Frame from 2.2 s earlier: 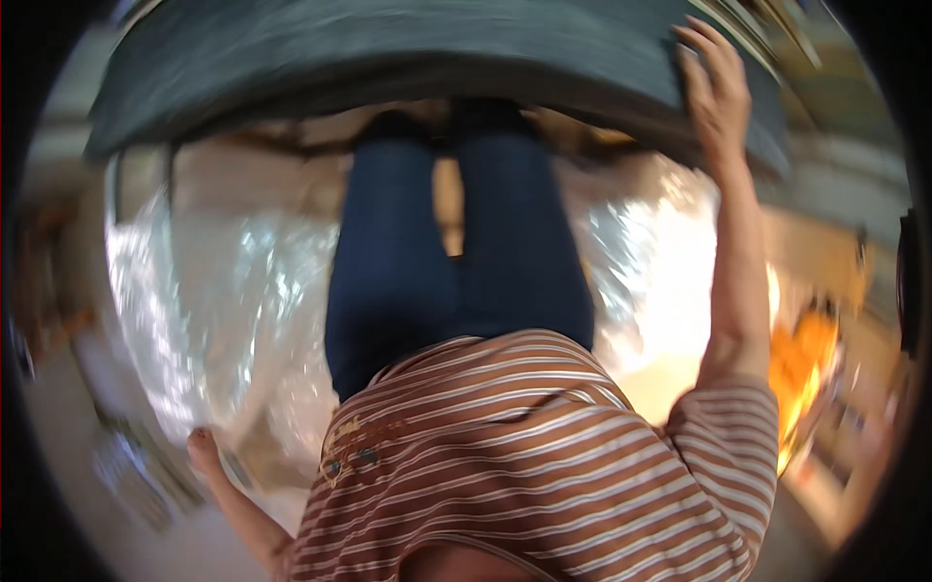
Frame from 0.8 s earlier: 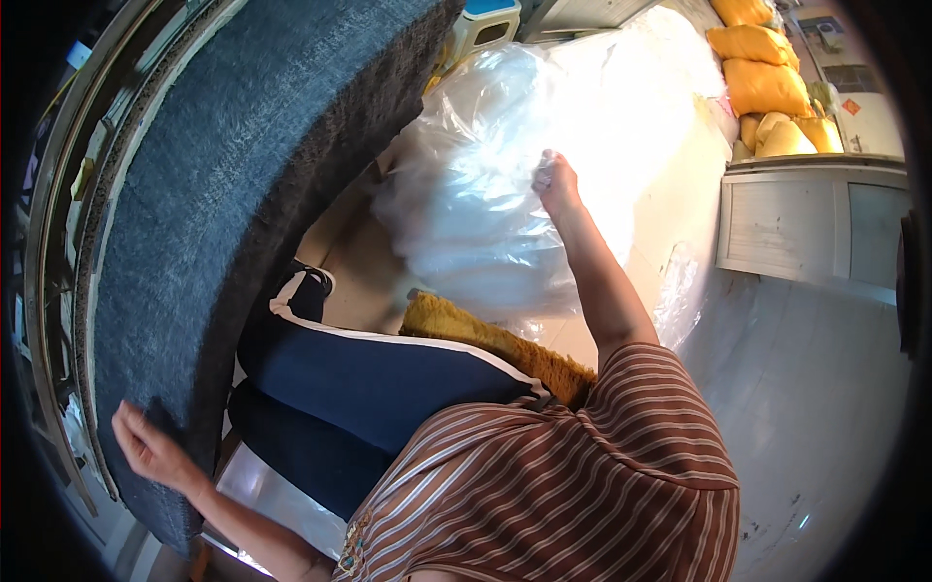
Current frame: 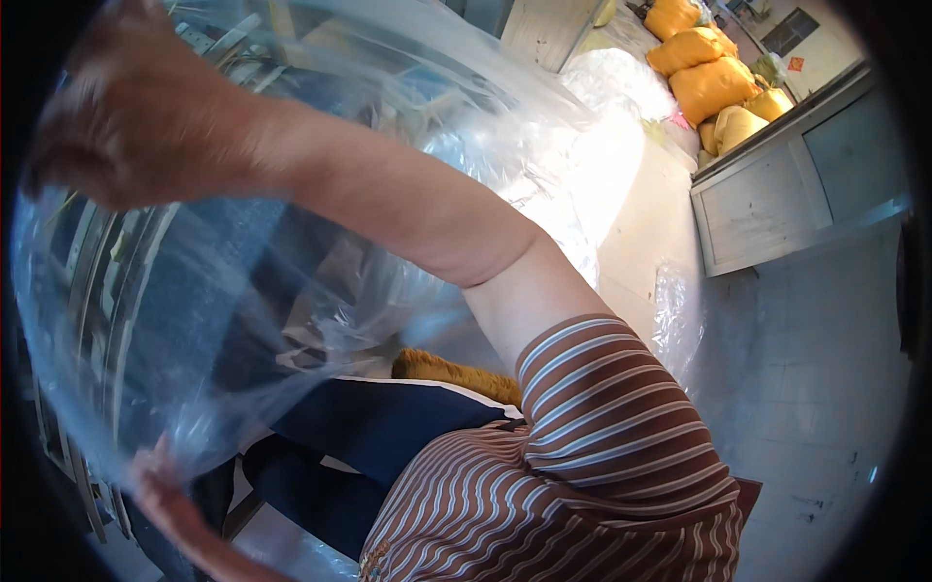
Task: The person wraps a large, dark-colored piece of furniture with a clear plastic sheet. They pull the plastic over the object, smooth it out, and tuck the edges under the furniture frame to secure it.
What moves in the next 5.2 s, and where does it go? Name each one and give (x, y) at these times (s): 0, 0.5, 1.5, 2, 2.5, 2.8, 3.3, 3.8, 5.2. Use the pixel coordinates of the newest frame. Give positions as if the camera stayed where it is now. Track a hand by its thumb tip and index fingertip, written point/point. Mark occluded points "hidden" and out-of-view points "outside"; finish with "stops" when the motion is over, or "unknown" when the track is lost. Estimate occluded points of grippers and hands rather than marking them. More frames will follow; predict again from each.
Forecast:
large clear plastic bag: (277, 247) (255, 423) (230, 435) (205, 455) (217, 425) (217, 439) (233, 367) (154, 480) (154, 480)
clear plastic sheet: outside outside outside outside outside outside outside outside (238, 391)
left hand: (154, 492)/(151, 458) (159, 581)/(148, 578) (173, 543)/(160, 543) (123, 555)/(122, 556) (152, 517)/(142, 533) (158, 564)/(154, 560) outside outside unknown
right hand: (65, 168)/(50, 148) (255, 194)/(245, 162) (388, 75)/(383, 63) (312, 124)/(301, 102) (306, 76)/(315, 56) (259, 93)/(257, 76) (217, 193)/(209, 176) (159, 517)/(163, 502) (579, 54)/(572, 41)

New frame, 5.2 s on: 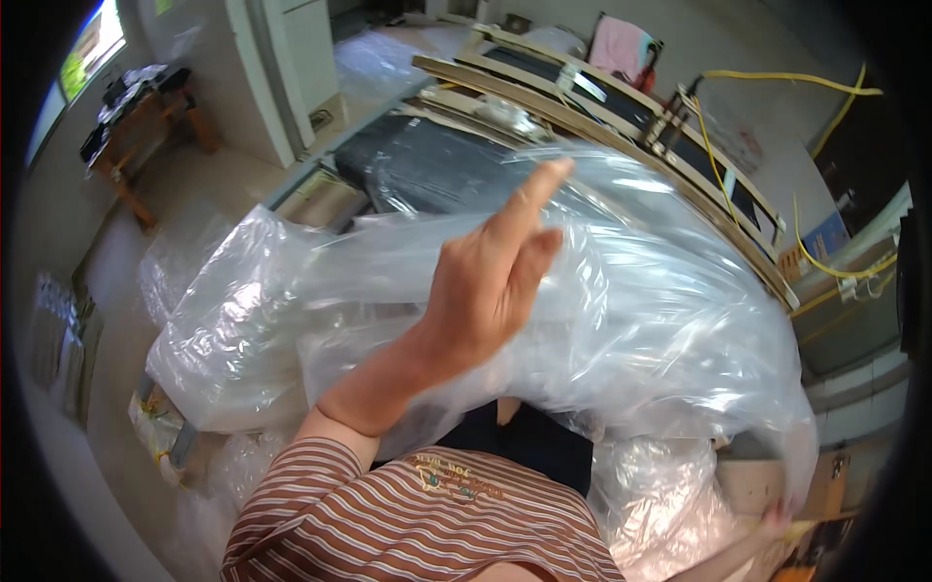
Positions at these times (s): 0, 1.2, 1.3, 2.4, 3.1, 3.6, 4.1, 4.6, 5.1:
clear plastic sheet: (561, 306) (496, 305) (496, 298) (525, 342) (521, 282) (507, 292) (523, 279) (614, 329) (611, 322)
left hand: (553, 238)/(560, 171) (308, 184)/(313, 168) (308, 164)/(311, 148) (418, 197)/(402, 183) (413, 128)/(405, 129) (415, 131)/(412, 130) (386, 133)/(384, 129) (350, 133)/(343, 131) (241, 114)/(232, 115)
right hand: (788, 500)/(792, 494) (764, 367)/(762, 362) (770, 364)/(768, 359) (735, 355)/(737, 372) (738, 367)/(737, 360) (735, 424)/(733, 423) (750, 420)/(746, 416) (744, 335)/(744, 335) (717, 305)/(717, 308)

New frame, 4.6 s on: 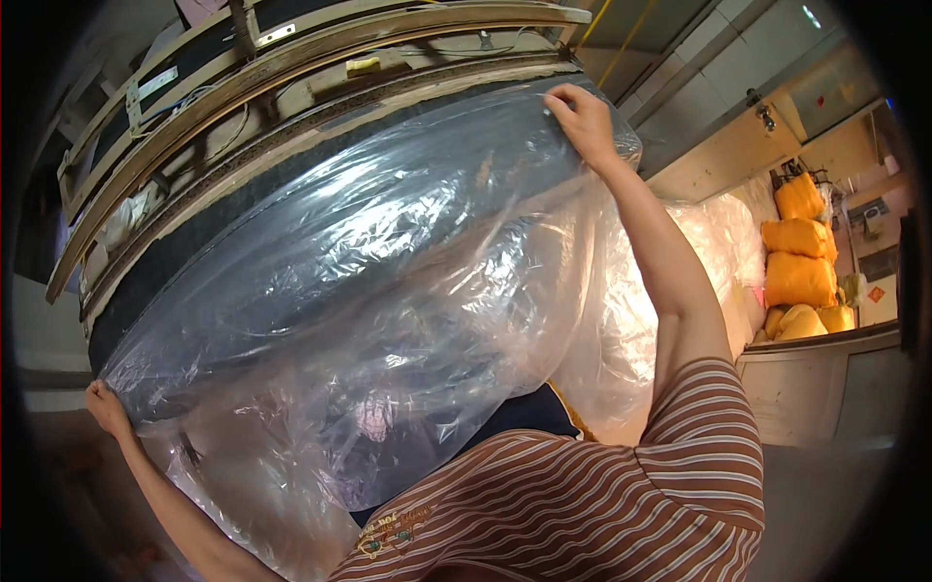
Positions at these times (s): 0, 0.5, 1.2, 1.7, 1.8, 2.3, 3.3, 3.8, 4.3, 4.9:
large clear plastic bag: (393, 233) (393, 233) (393, 233) (362, 242) (361, 233) (366, 219) (396, 277) (412, 362) (401, 407) (467, 310)
clear plastic sheet: (379, 306) (353, 311) (344, 272) (365, 262) (363, 255) (362, 244) (397, 290) (403, 378) (385, 430) (451, 325)
right hand: (552, 103)/(553, 101) (485, 107)/(489, 108) (518, 15)/(512, 13) (537, 53)/(539, 55) (531, 51)/(535, 54) (533, 50)/(550, 54) (529, 118)/(545, 139) (504, 233)/(498, 232) (605, 375)/(601, 375) (753, 66)/(752, 55)

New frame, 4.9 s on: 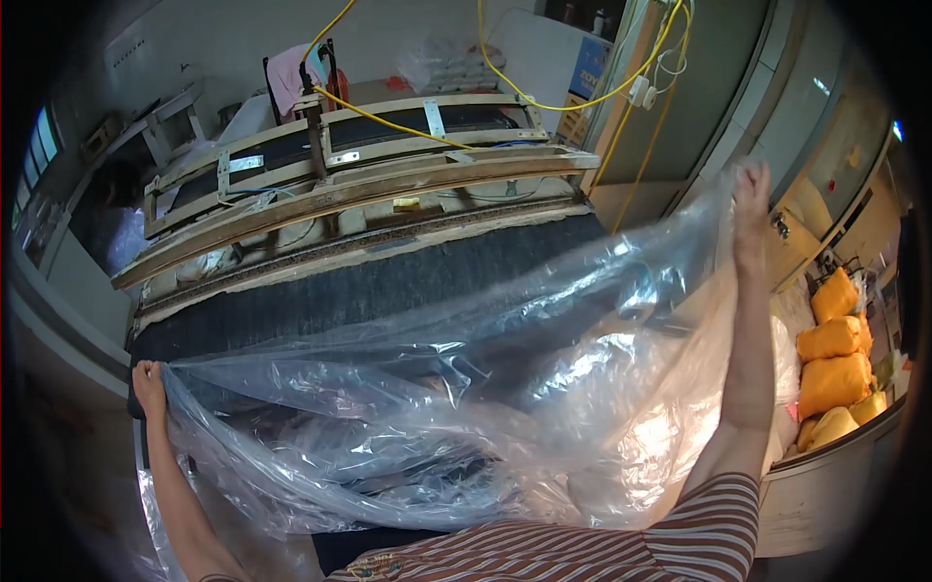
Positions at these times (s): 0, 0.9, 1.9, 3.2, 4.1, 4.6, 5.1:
large clear plastic bag: (451, 407) (412, 372) (297, 393) (431, 365) (421, 371) (410, 377) (416, 378)
clear plastic sheet: (437, 415) (396, 387) (291, 420) (417, 383) (411, 386) (398, 393) (406, 393)
left hand: (155, 365)/(150, 368) (168, 342)/(165, 347) (167, 321)/(164, 325) (137, 362)/(133, 366) stops
right hand: (745, 186)/(747, 173) (575, 209)/(582, 211) (207, 341)/(209, 335) (598, 309)/(605, 275) (546, 295)/(548, 288) (540, 293)/(543, 286) (596, 245)/(594, 252)

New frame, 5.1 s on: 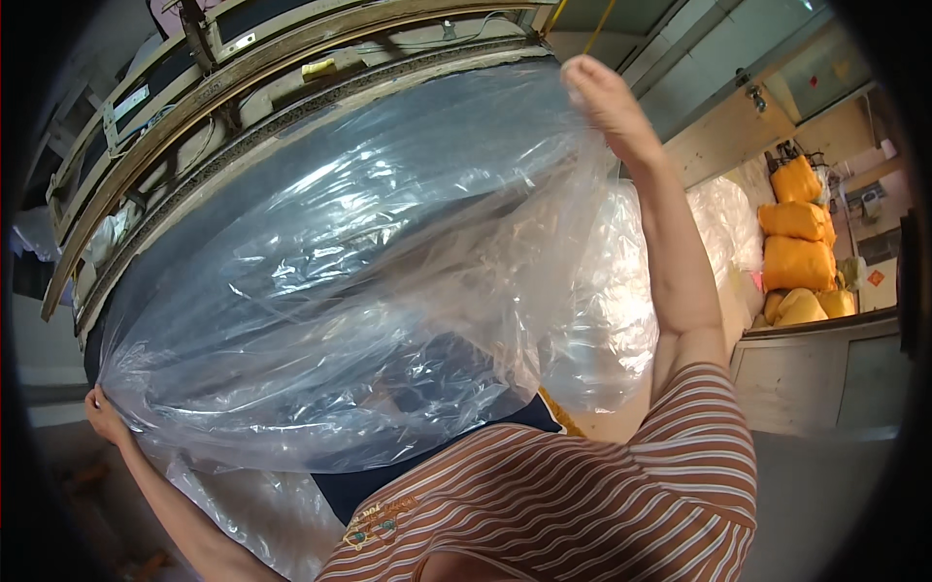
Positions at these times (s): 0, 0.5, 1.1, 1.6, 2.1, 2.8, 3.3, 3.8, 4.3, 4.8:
large clear plastic bag: (364, 276) (369, 285) (331, 277) (358, 267) (369, 324) (326, 284) (336, 254) (339, 248) (317, 283) (386, 335)
clear plastic sheet: (357, 298) (361, 300) (325, 285) (351, 282) (355, 332) (321, 293) (331, 261) (333, 255) (305, 293) (372, 346)
left hand: (94, 383)/(94, 389) (84, 433)/(82, 431) (76, 462)/(75, 456) (84, 430)/(84, 427) (111, 515)/(107, 507) (78, 378)/(79, 376) (77, 320)/(78, 321) (70, 340)/(75, 338) (54, 415)/(49, 410) (363, 225)/(360, 223)
right hand: (563, 81)/(560, 91) (509, 99)/(515, 97) (531, 9)/(525, 11) (503, 56)/(508, 52) (495, 112)/(498, 109) (506, 46)/(506, 48) (502, 40)/(512, 43) (515, 34)/(526, 42) (467, 85)/(480, 105) (482, 223)/(506, 212)

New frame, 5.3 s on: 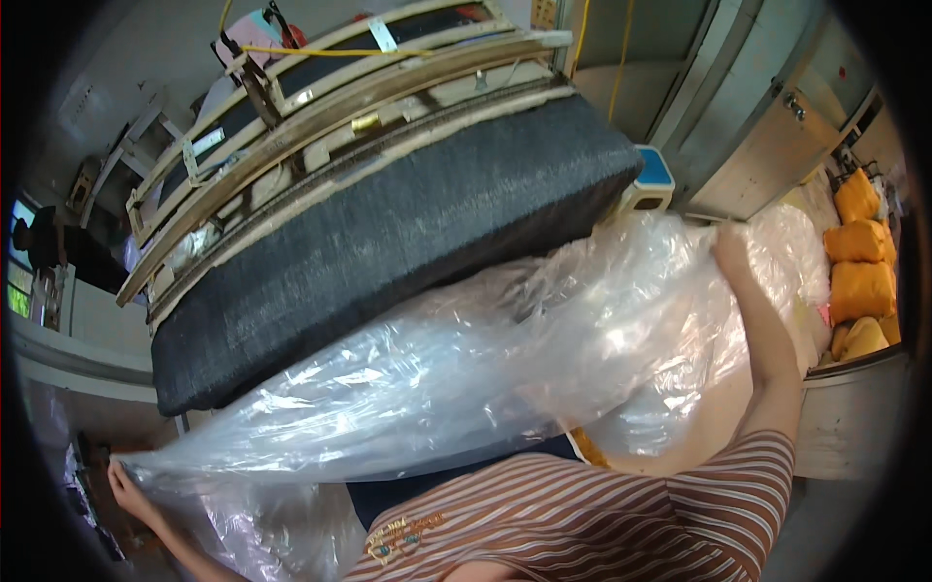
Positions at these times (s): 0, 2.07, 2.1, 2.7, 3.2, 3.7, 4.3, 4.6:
large clear plastic bag: (444, 378) (295, 357) (294, 358) (322, 347) (396, 342) (421, 312) (396, 333) (400, 302)
clear plastic sheet: (422, 386) (304, 380) (303, 381) (319, 368) (374, 370) (392, 351) (376, 365) (382, 326)
left hand: (119, 457)/(121, 453) (173, 308)/(176, 307) (173, 307)/(176, 306) (168, 312)/(170, 309) (159, 320)/(159, 320) (149, 346)/(150, 346) stops
right hand: (718, 242)/(721, 240) (213, 309)/(216, 307) (220, 300)/(221, 299) (734, 238)/(723, 220) (541, 350)/(530, 311) (670, 165)/(665, 166) (561, 249)/(549, 222) (612, 185)/(610, 173)

